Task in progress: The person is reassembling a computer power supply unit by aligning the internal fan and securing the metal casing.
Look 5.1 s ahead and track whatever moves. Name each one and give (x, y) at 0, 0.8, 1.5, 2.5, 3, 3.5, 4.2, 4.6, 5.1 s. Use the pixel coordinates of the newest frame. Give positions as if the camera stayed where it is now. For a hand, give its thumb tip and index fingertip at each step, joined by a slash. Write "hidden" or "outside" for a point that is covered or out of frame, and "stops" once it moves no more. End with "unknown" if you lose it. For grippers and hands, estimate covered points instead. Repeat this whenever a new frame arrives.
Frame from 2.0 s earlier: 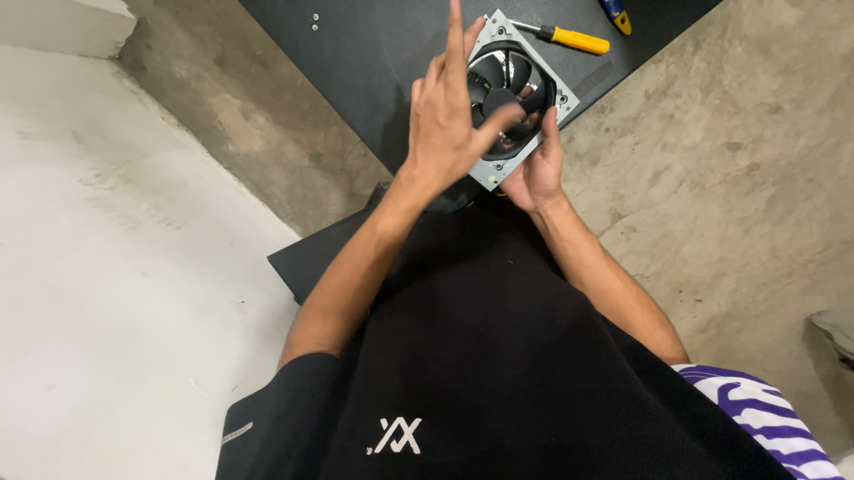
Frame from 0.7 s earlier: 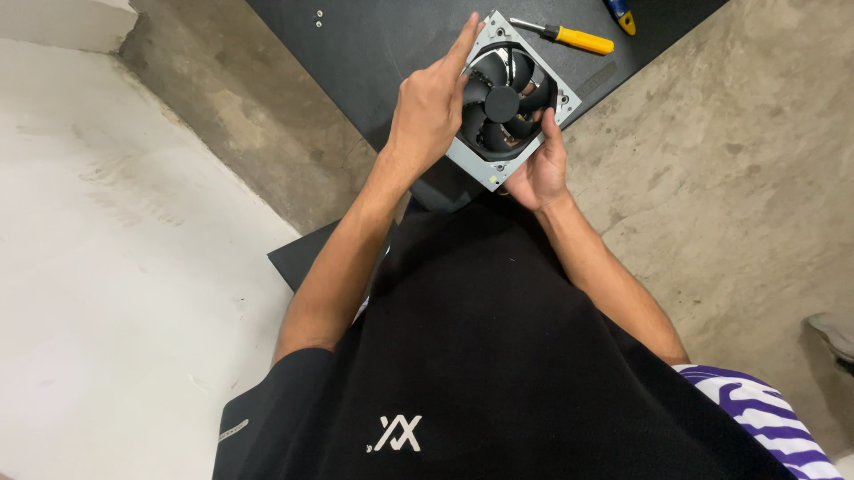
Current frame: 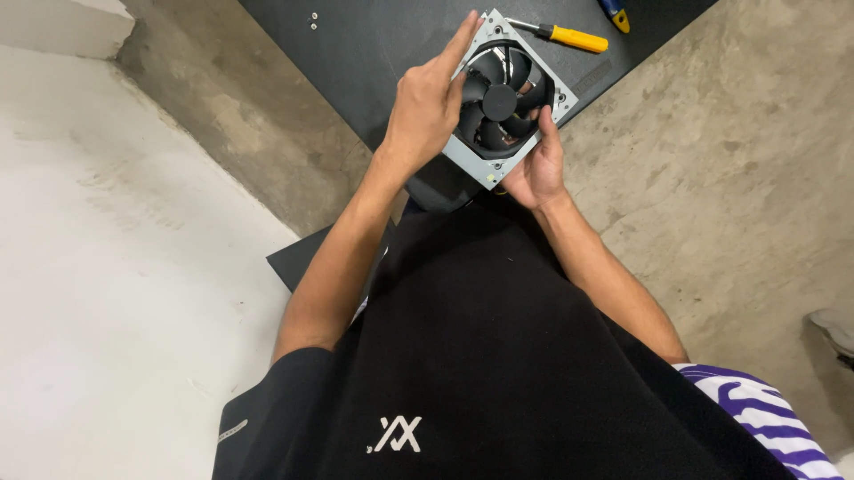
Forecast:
silver power supply cover with black fan: (499, 103) (495, 102) (500, 100) (501, 98) (502, 95) (505, 97) (494, 80) (490, 89) (484, 87)
left hand: (458, 75)/(470, 11) (456, 75)/(466, 12) (477, 72)/(476, 24) (475, 49)/(496, 47) (477, 46)/(499, 48) (498, 51)/(503, 66) (486, 41)/(495, 42) (478, 48)/(489, 53) (474, 44)/(488, 51)
right hand: (544, 107)/(501, 94) (554, 108)/(488, 92) (554, 105)/(499, 84) (556, 103)/(495, 87) (551, 102)/(514, 79) (554, 100)/(512, 79) (645, 96)/(613, 112) outside outside

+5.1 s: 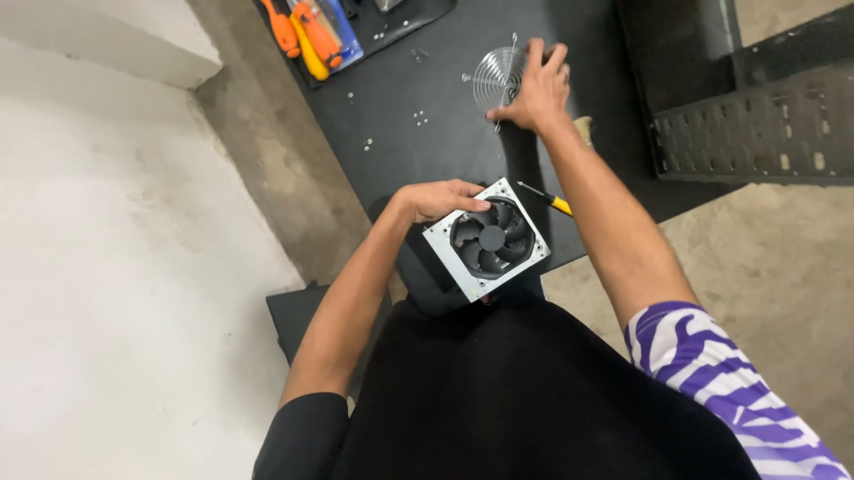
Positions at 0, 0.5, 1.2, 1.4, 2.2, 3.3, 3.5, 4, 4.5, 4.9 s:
round wire fan grille: (504, 81) (530, 189) (506, 237) (495, 236) (495, 237) (497, 237) (497, 235) (485, 235) stops
left hand: (489, 207)/(500, 211) (491, 206)/(502, 200) (494, 207)/(507, 205) (494, 204)/(506, 203) (494, 207)/(503, 208) (493, 205)/(489, 209) (490, 205)/(490, 185) (483, 204)/(497, 194) (484, 203)/(485, 182) (487, 203)/(494, 201)
right hand: (487, 116)/(530, 52) (563, 189)/(582, 166) (534, 229)/(545, 212) (520, 232)/(533, 214) (514, 227)/(525, 224) (440, 93)/(427, 87) (417, 106)/(416, 99) (416, 108)/(417, 97) (433, 84)/(424, 88) (445, 108)/(434, 98)

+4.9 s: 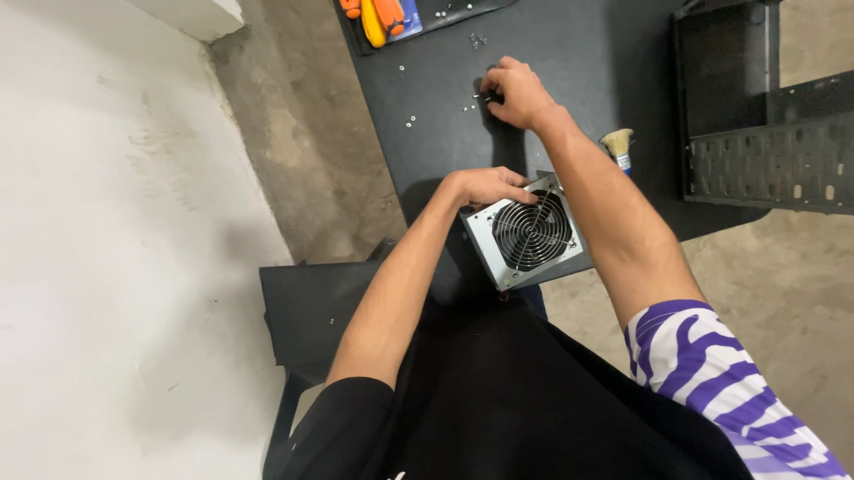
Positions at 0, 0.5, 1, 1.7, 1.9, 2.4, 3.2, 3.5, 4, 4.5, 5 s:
yellow-handled screwdriver: (592, 212) (592, 212) (592, 212) (592, 212) (592, 212) (592, 212) (592, 212) (584, 216) (613, 204) (602, 195) (601, 196)
small silver screw: (487, 97) (538, 114) (556, 196) stops
left hand: (537, 201)/(537, 201) (534, 201)/(539, 203) (541, 208)/(550, 201) (539, 206)/(549, 207) (539, 206)/(550, 206) (540, 207)/(549, 209) (537, 202)/(545, 201) (529, 194)/(537, 188) (538, 203)/(542, 180) (538, 203)/(547, 197) (538, 202)/(547, 195)
right hand: (494, 104)/(484, 92) (539, 116)/(543, 115) (556, 194)/(561, 196) (552, 195)/(555, 195) (553, 194)/(552, 194) (556, 187)/(554, 190) (597, 163)/(591, 158) (581, 222)/(588, 212) (617, 212)/(618, 200) (602, 202)/(605, 188) (609, 201)/(608, 191)

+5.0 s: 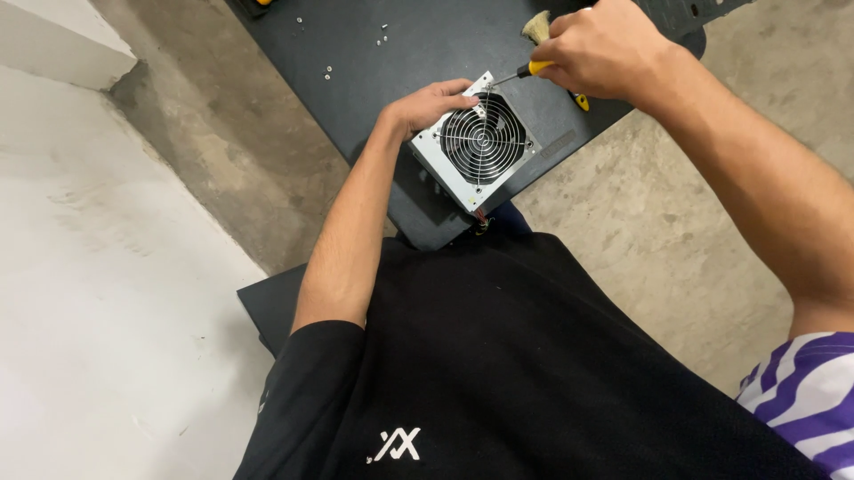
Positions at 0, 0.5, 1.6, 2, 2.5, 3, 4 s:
yellow-handled screwdriver: (535, 68) hidden hidden hidden (523, 69) (515, 80) (542, 89)
left hand: (478, 99)/(486, 95) (480, 102)/(490, 100) (479, 104)/(489, 100) (483, 103)/(473, 86) (482, 107)/(476, 91) (476, 106)/(484, 102) (464, 98)/(461, 86)
right hand: (544, 69)/(540, 60) (511, 63)/(518, 75) (510, 73)/(510, 76) (498, 59)/(499, 67) (506, 78)/(536, 43) (504, 54)/(522, 61) outside

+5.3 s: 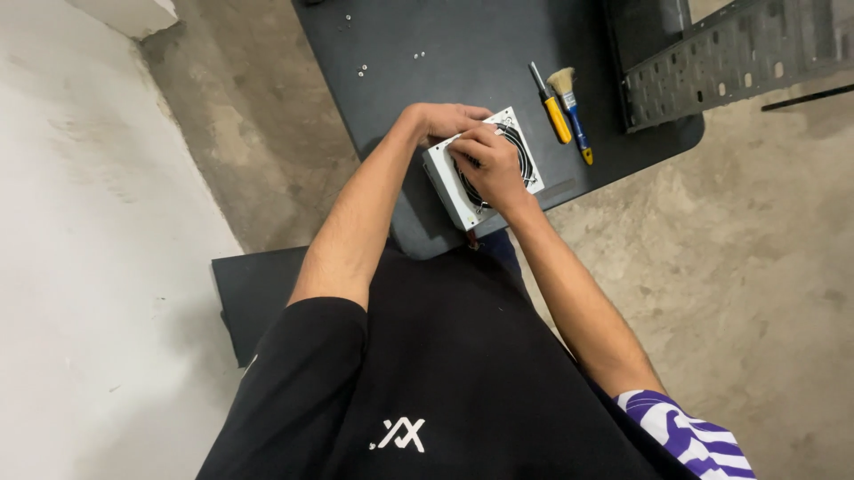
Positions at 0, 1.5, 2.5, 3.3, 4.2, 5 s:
left hand: (499, 131)/(502, 124) (491, 131)/(499, 124) (497, 128)/(492, 136) (491, 135)/(489, 140) (478, 147)/(482, 142) (470, 133)/(476, 129)
right hand: (453, 148)/(450, 148) (487, 127)/(480, 124) (500, 161)/(513, 143) (516, 153)/(517, 142) (513, 152)/(511, 141) (503, 151)/(502, 133)

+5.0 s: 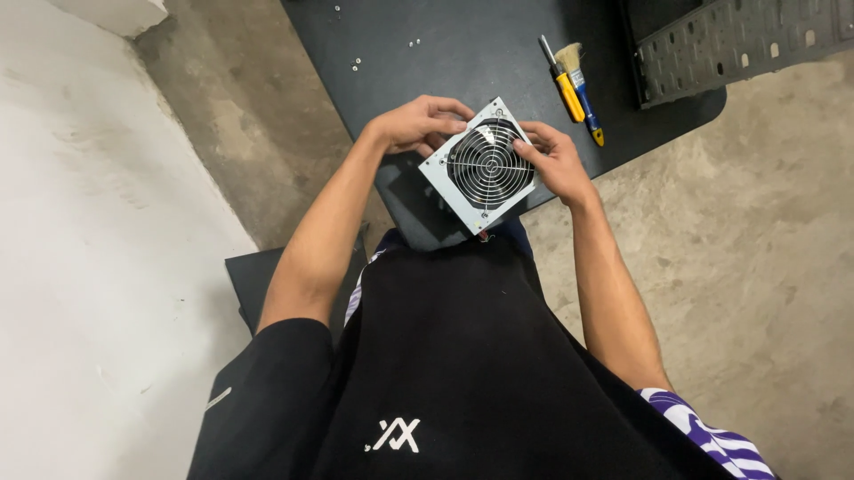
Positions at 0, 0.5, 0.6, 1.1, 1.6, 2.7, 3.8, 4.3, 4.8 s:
silver power supply cover with black fan: (486, 165) (474, 159) (469, 146) (440, 130) (394, 152) (501, 138) (501, 176) (494, 196) (494, 186)
round wire fan grille: (491, 164) (476, 158) (472, 144) (437, 127) hidden (503, 136) (506, 176) (500, 195) (499, 184)
left hand: (469, 129)/(476, 122) (448, 143)/(457, 141) (441, 135)/(452, 137) (407, 100)/(426, 126) (360, 108)/(393, 119) (461, 89)/(474, 131) (504, 150)/(485, 130) (505, 170)/(474, 170) (497, 164)/(475, 168)
right hand: (505, 144)/(504, 125) (523, 126)/(522, 111) (546, 124)/(556, 102) (436, 167)/(458, 138) (402, 198)/(410, 153) (497, 179)/(511, 165) (572, 183)/(590, 167) (467, 121)/(456, 128) (454, 131)/(426, 124)

